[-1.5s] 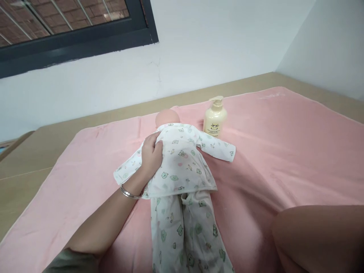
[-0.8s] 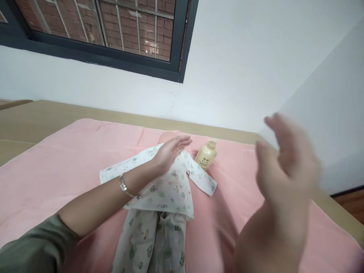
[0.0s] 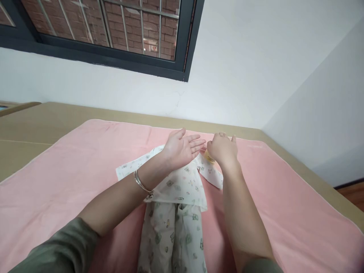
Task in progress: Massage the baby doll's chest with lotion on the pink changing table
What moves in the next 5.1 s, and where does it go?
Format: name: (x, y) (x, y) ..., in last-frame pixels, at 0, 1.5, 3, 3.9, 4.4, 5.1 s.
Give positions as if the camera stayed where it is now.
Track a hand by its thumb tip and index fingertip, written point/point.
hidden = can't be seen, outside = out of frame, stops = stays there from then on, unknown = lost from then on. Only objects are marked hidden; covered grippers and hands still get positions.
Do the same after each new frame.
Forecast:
right hand: (213, 141)/(215, 136) (163, 206)/(176, 138) (117, 252)/(98, 232) (180, 168)/(173, 155) (174, 155)/(175, 146) (175, 156)/(180, 146)

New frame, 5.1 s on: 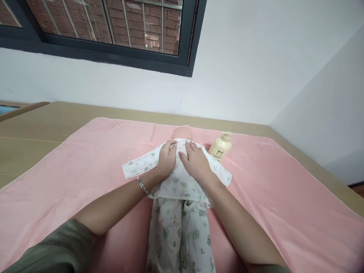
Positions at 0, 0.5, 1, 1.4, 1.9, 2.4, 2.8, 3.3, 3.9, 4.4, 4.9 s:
left hand: (174, 145)/(177, 143) (179, 149)/(180, 142) (180, 149)/(178, 144) (181, 151)/(177, 148) (183, 154)/(179, 148) (181, 152)/(177, 146) (180, 146)/(177, 149) (181, 149)/(176, 150) (180, 148)/(175, 148) (182, 152)/(179, 148) (181, 151)/(178, 149)
right hand: (180, 152)/(185, 142) (184, 148)/(187, 142) (184, 153)/(184, 149) (187, 150)/(188, 147) (187, 147)/(188, 145) (186, 149)/(187, 143) (183, 153)/(186, 146) (186, 151)/(189, 145) (185, 150)/(188, 142) (185, 151)/(188, 142) (186, 150)/(187, 149)

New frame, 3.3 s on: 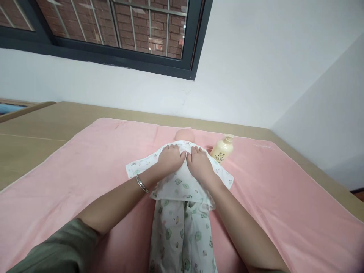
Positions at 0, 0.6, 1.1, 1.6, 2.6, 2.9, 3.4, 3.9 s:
left hand: (183, 151)/(178, 152) (182, 150)/(177, 150) (184, 154)/(181, 150) (183, 153)/(180, 151) (184, 162)/(183, 158) (183, 154)/(180, 152) stops
right hand: (188, 153)/(191, 148) (187, 152)/(190, 145) (187, 153)/(189, 144) (188, 153)/(189, 151) (191, 152)/(189, 152) (190, 155)/(188, 157) (188, 152)/(188, 157) (188, 150)/(189, 153)

